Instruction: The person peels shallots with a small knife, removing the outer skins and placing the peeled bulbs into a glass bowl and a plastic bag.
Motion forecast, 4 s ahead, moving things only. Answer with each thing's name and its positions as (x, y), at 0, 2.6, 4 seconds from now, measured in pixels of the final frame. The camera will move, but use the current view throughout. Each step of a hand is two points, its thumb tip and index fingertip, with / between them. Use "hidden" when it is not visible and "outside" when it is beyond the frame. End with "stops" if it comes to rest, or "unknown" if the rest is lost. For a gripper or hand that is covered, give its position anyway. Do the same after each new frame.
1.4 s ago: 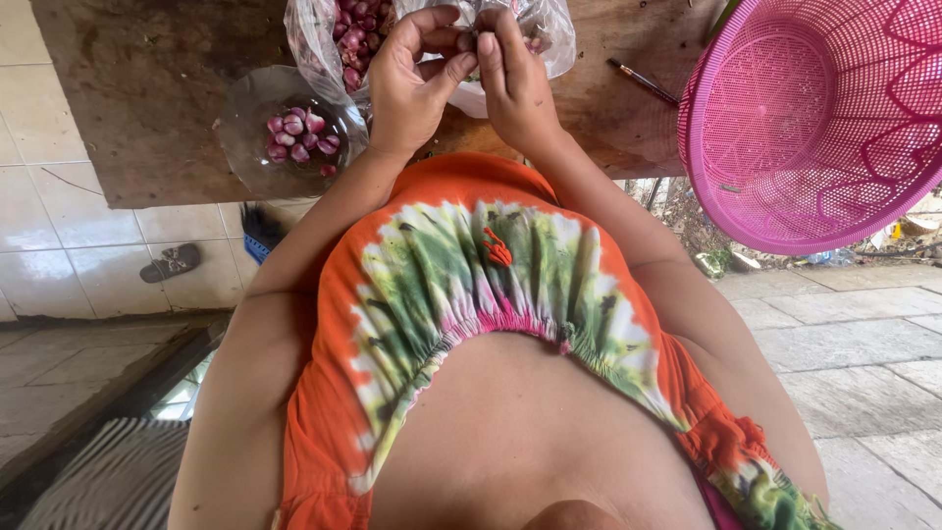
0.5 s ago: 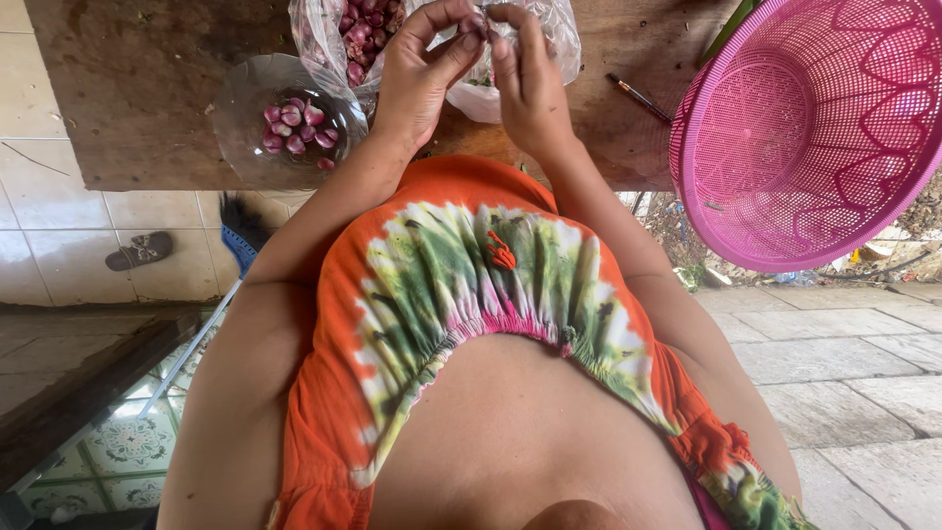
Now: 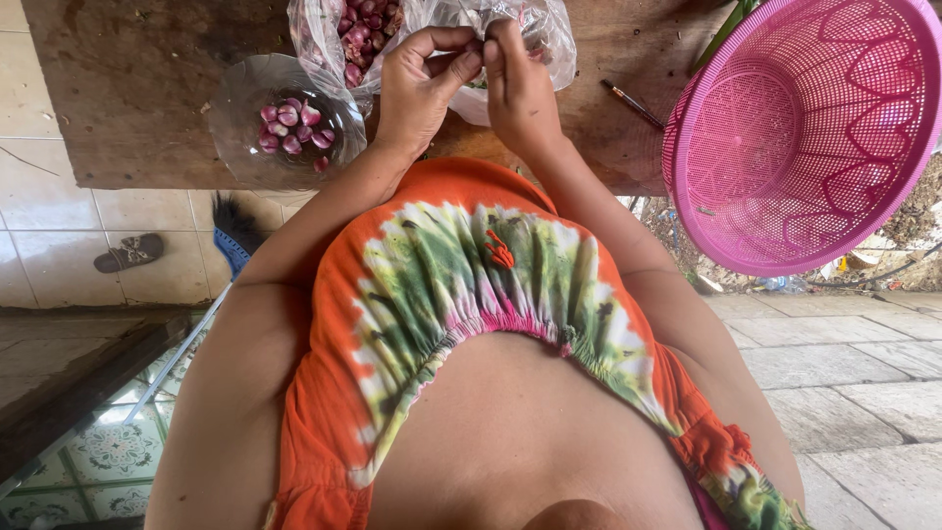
small knife with dark handle: (486, 44) (583, 106) (498, 64)
small purple shallot: hidden (398, 57) (486, 57)
left hand: (477, 57)/(474, 37) (405, 63)/(402, 50) (481, 69)/(485, 52)
right hand: (488, 47)/(488, 36) (593, 91)/(584, 70) (497, 67)/(502, 41)

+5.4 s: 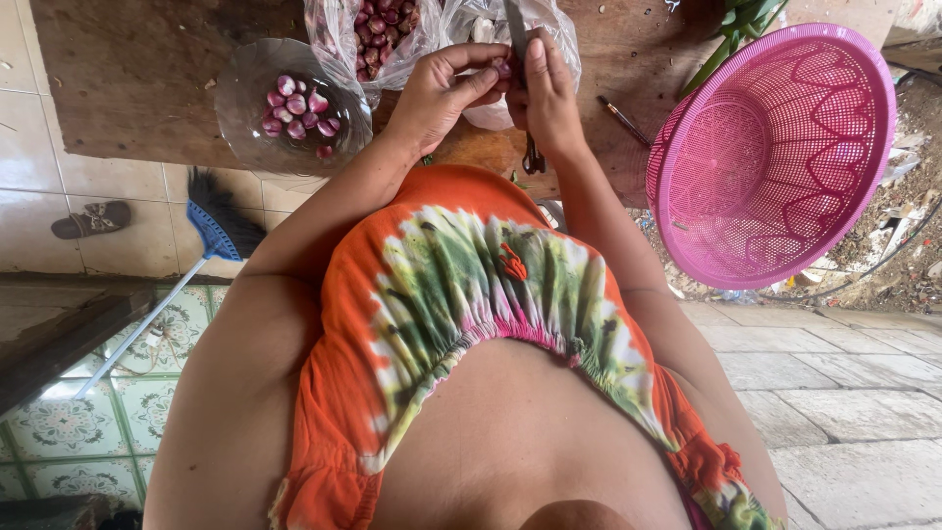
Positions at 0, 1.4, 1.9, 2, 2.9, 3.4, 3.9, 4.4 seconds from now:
small knife with dark handle: (523, 66) (497, 66) (502, 62) (502, 62) (535, 67) (501, 63) (552, 59) (545, 59)
small purple shallot: (502, 68) (490, 40) (488, 45) (488, 46) (490, 49) (492, 62) (309, 92) hidden
left hand: (493, 70)/(504, 49) (484, 58)/(483, 32) (478, 54)/(484, 29) (483, 56)/(485, 31) (487, 62)/(493, 33) (486, 73)/(487, 57) (326, 97)/(316, 77) outside
right hand: (537, 46)/(517, 59) (504, 70)/(508, 35) (507, 65)/(505, 39) (503, 65)/(508, 32) (549, 36)/(533, 43) (505, 61)/(500, 45) (544, 63)/(538, 32) (550, 60)/(540, 39)

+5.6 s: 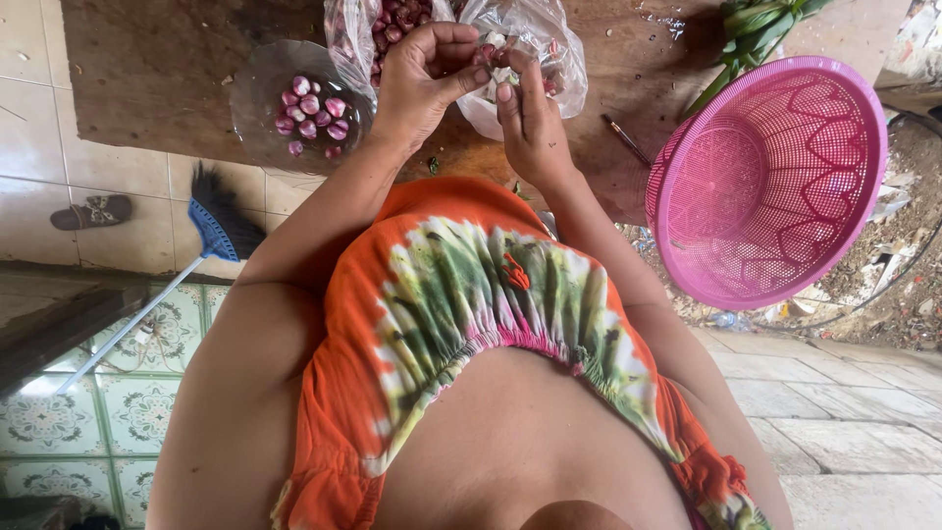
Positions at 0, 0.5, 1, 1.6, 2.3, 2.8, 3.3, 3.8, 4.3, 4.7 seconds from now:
small knife with dark handle: (508, 77) (513, 82) (530, 66) (523, 82) (544, 64) (526, 69) (565, 92) (555, 88) (491, 87) (498, 83)
small purple shallot: hidden hidden hidden hidden hidden hidden hidden (404, 24) (478, 70) (485, 72)
left hand: (483, 75)/(475, 36) (487, 71)/(498, 45) (489, 77)/(483, 51) (484, 71)/(486, 38) (488, 72)/(493, 44) (481, 76)/(459, 22) (339, 87)/(337, 63) (407, 31)/(394, 16) (482, 83)/(469, 57) (487, 85)/(468, 54)
right hand: (504, 87)/(506, 56) (526, 68)/(507, 62) (537, 74)/(529, 51) (538, 64)/(525, 57) (553, 52)/(532, 49) (533, 65)/(518, 47) (537, 88)/(556, 101) (543, 87)/(534, 79) (498, 94)/(498, 63) (502, 91)/(509, 57)

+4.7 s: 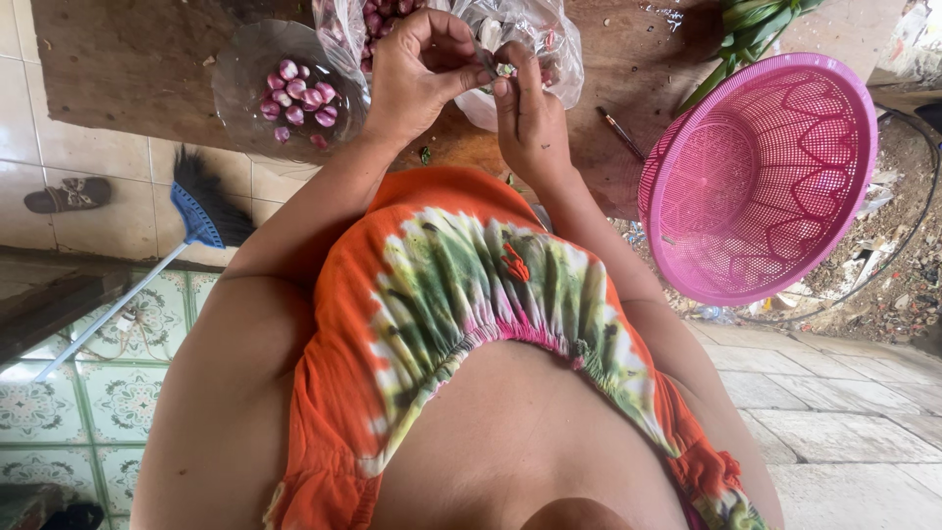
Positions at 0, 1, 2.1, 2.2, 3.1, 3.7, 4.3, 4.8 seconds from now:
small knife with dark handle: (497, 71) (518, 63) (544, 58) (504, 63) (516, 61) (561, 67) (554, 60) (533, 75)
small purple shallot: (484, 60) (484, 55) (488, 48) (489, 51) (494, 53) (375, 81) hidden hidden
left hand: (486, 73)/(468, 40) (485, 73)/(483, 44) (484, 70)/(485, 32) (485, 68)/(483, 33) (490, 71)/(487, 41) (379, 84)/(378, 74) unknown
right hand: (502, 80)/(509, 45) (529, 67)/(515, 49) (545, 51)/(544, 19) (511, 71)/(518, 38) (521, 59)/(513, 55) (556, 65)/(564, 32) (549, 70)/(551, 42) (540, 77)/(528, 48)

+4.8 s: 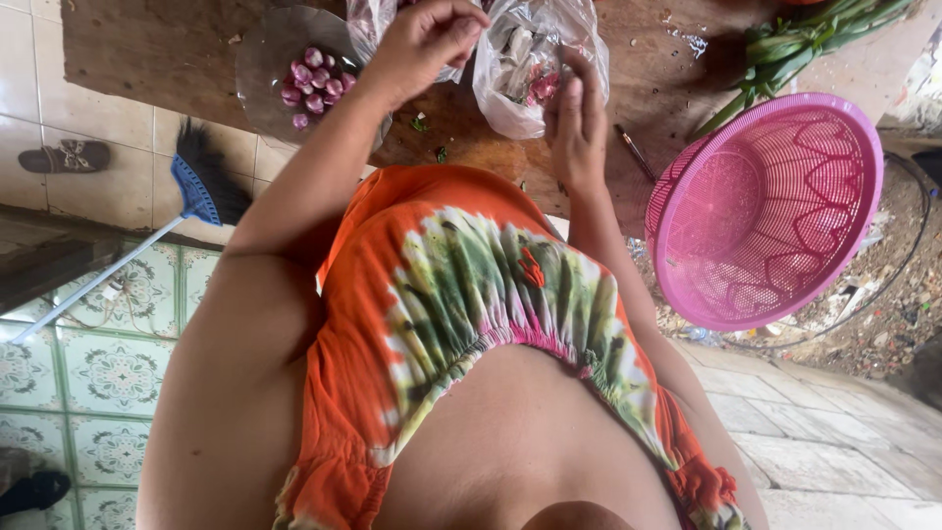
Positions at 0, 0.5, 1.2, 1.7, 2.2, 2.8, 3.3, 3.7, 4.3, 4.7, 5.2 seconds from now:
small knife with dark handle: (567, 81) (534, 90) (546, 74) (577, 65) (552, 70) (576, 66) (539, 62) (598, 69) (592, 76) (537, 81) (537, 77)
small purple shallot: (478, 21) (520, 66) (531, 61) (525, 58) (532, 75) (520, 58) (527, 67) (380, 72) hidden hidden hidden
small purple shallot: hidden hidden hidden hidden hidden hidden hidden hidden (425, 39) (492, 45) (527, 77)
left hand: (474, 37)/(480, 29) (518, 78)/(522, 46) (523, 69)/(531, 50) (524, 76)/(528, 44) (527, 87)/(537, 52) (515, 69)/(522, 44) (519, 74)/(529, 55) (386, 80)/(389, 59) (422, 46)/(427, 37) (487, 55)/(485, 34) (524, 83)/(526, 61)
right hand: (573, 83)/(564, 53) (538, 92)/(548, 59) (564, 65)/(544, 60) (580, 59)/(572, 39) (566, 62)/(550, 57) (580, 59)/(577, 33) (549, 73)/(548, 65) (605, 63)/(604, 38) (604, 78)/(599, 46) (546, 85)/(543, 53) (543, 83)/(541, 65)

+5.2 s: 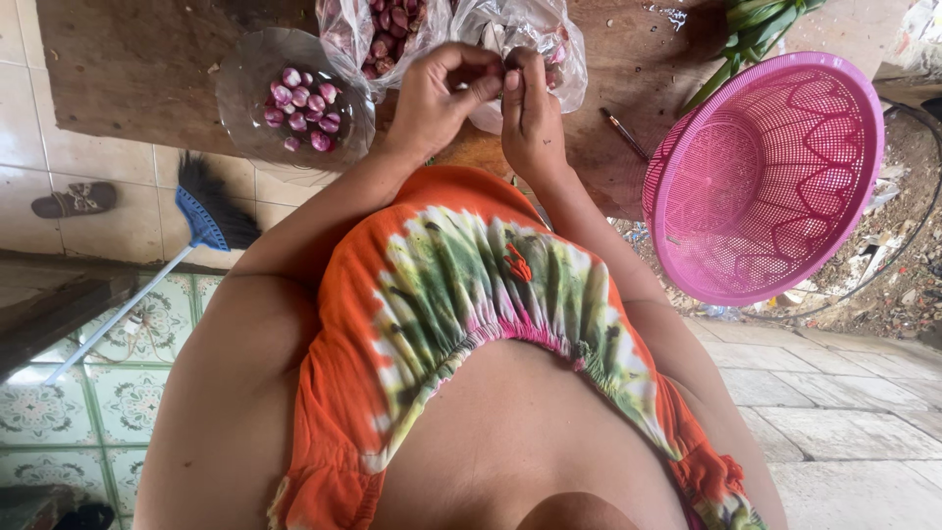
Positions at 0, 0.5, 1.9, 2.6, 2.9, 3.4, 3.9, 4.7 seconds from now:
small knife with dark handle: (508, 69) (526, 65) (530, 68) (518, 61) (507, 66) (517, 63) (523, 64) (565, 57)
small purple shallot: (499, 71) (510, 60) (507, 55) (508, 58) (502, 65) (498, 59) (499, 52) (493, 72)
left hand: (497, 77)/(496, 55) (501, 75)/(502, 52) (495, 64)/(504, 36) (497, 65)/(503, 49) (497, 68)/(500, 57) (493, 69)/(499, 45) (492, 66)/(493, 30) (481, 74)/(485, 62)
right hand: (515, 75)/(511, 57) (542, 61)/(526, 62) (548, 54)/(529, 43) (524, 67)/(517, 61) (519, 76)/(515, 69) (534, 64)/(524, 75) (523, 72)/(527, 41) (572, 50)/(554, 41)

